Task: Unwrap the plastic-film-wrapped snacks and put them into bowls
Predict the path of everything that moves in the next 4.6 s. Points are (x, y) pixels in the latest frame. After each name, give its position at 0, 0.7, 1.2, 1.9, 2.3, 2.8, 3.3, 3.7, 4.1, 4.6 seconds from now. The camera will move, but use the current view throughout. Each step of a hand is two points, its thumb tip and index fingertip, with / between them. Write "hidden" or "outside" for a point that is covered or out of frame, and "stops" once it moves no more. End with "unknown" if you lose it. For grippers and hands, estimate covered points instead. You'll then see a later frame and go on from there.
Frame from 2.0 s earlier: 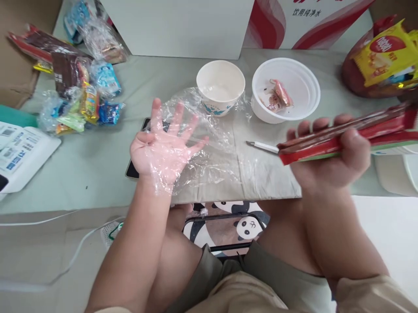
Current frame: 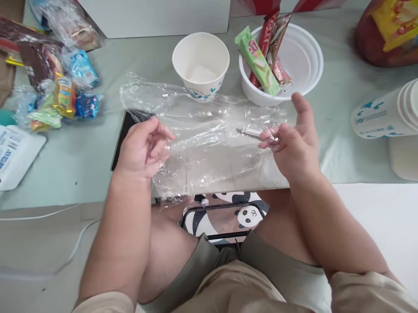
clear plastic film: (206, 139) (202, 145) (211, 137) (203, 164) (201, 169) (213, 141) (210, 133) (217, 161) (218, 144) (215, 142)
left hand: (152, 117)/(171, 136) (143, 126)/(140, 130) (170, 130)/(156, 97) (163, 116)/(162, 115) (166, 118)/(155, 115) (205, 138)/(182, 107) (198, 151)/(205, 145) (210, 165)/(202, 156) (203, 141)/(194, 145) (209, 152)/(204, 139)
right hand: (280, 121)/(290, 97) (270, 137)/(275, 146) (257, 139)/(276, 106) (279, 138)/(291, 114) (215, 160)/(217, 143) (242, 128)/(249, 115) (227, 155)/(226, 134) (237, 146)/(240, 151) (250, 134)/(249, 125) (229, 150)/(228, 145)

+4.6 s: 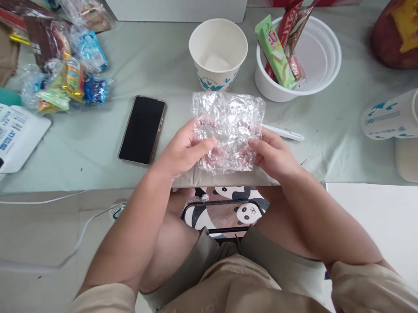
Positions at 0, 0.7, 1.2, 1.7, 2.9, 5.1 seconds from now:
clear plastic film: (228, 132) (221, 144) (230, 146) (226, 148) (216, 64) (217, 63)
left hand: (223, 142)/(217, 129) (214, 144)/(211, 116) (222, 145)/(226, 127) (223, 150)/(230, 141) (197, 124)/(192, 121) unknown
right hand: (243, 141)/(240, 137) (242, 145)/(240, 138) (232, 155)/(234, 121) (235, 150)/(242, 119) (208, 70)/(213, 58) (245, 206)/(245, 216)

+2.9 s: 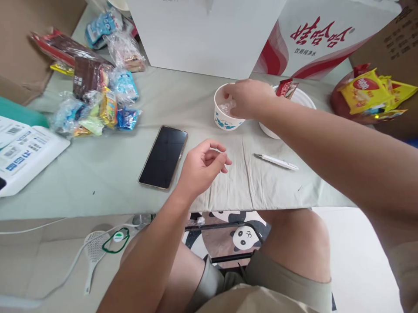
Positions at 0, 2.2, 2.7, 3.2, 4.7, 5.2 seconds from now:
clear plastic film: (228, 105) (237, 109) stops
bunch of yellow, orange and green snack bars: (100, 116) (100, 116) (100, 116) (100, 116) (120, 102) (144, 127)
clear plastic film: (97, 114) (97, 114) (97, 114) (97, 114) (112, 103) (136, 124)
right hand: (223, 110)/(229, 103) (256, 229)/(256, 240) (257, 228)/(258, 238) (261, 230)/(261, 239) (101, 105)/(106, 105) (143, 118)/(143, 118)

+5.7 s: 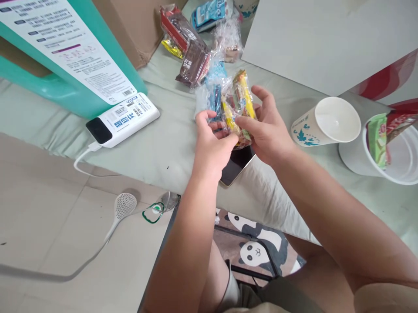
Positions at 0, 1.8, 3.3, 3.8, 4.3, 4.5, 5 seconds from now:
bunch of yellow, orange and green snack bars: (238, 109) (354, 184) (317, 177) (318, 181) (308, 179) (310, 179) (312, 178)
clear plastic film: (236, 106) (355, 179) (319, 173) (319, 181) (310, 178) stops
white utility knife: (398, 209) (398, 209) (398, 209) (398, 209) (398, 209) (363, 195) (405, 216)
left hand: (236, 132)/(215, 115) (372, 211)/(371, 214) (327, 170)/(317, 148) (328, 187)/(333, 181) (304, 186)/(317, 175) (306, 184)/(318, 173) (309, 187)/(321, 173)
right hand: (230, 120)/(240, 93) (319, 199)/(357, 176) (329, 200)/(324, 202) (314, 194)/(325, 193) (351, 193)/(349, 188) (347, 194)/(346, 188) (355, 197)/(337, 200)

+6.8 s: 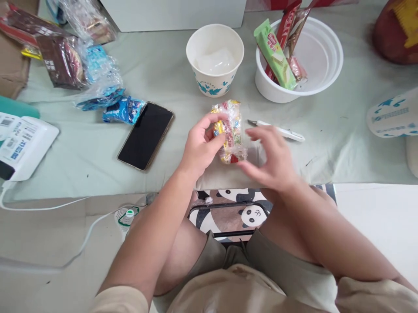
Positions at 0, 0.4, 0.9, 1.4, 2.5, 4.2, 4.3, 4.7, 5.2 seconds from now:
bunch of yellow, orange and green snack bars: (228, 131) (215, 125) (244, 140) (248, 136) (241, 145) (310, 38) stops
clear plastic film: (229, 131) (219, 133) (234, 157) (226, 141) (144, 107) (199, 130) (198, 136) (190, 162) (250, 131)
left hand: (225, 134)/(227, 118) (208, 125)/(206, 108) (231, 135)/(233, 127) (224, 122)/(216, 132) (50, 67)/(17, 8) (152, 87)/(154, 92) unknown
right hand: (243, 152)/(242, 136) (232, 176)/(225, 184) (236, 145)/(244, 126) (243, 139)/(255, 123) (259, 131)/(234, 123) (274, 122)/(277, 105) (316, 116)/(306, 109) (220, 161)/(219, 132) (275, 115)/(280, 121)

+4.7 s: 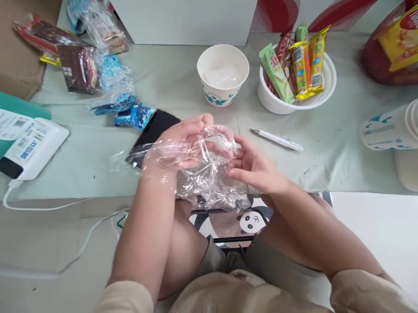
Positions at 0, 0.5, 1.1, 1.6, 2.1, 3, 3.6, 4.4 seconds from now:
clear plastic film: (199, 167) (254, 140) (237, 133) (222, 115) (207, 127) (198, 122) (198, 121) (203, 120)
left hand: (207, 119)/(204, 131) (225, 126)/(222, 132) (160, 84)/(178, 117) (128, 86)/(157, 105) (123, 86)/(148, 106) (104, 84)/(137, 106) (106, 84)/(134, 104) (118, 87)/(142, 105)
right hand: (227, 168)/(225, 140) (277, 127)/(281, 132) (311, 116)/(312, 120) (264, 148)/(288, 106) (260, 138)/(268, 117) (249, 161)/(244, 136) (263, 143)/(262, 145) (278, 135)/(277, 138)

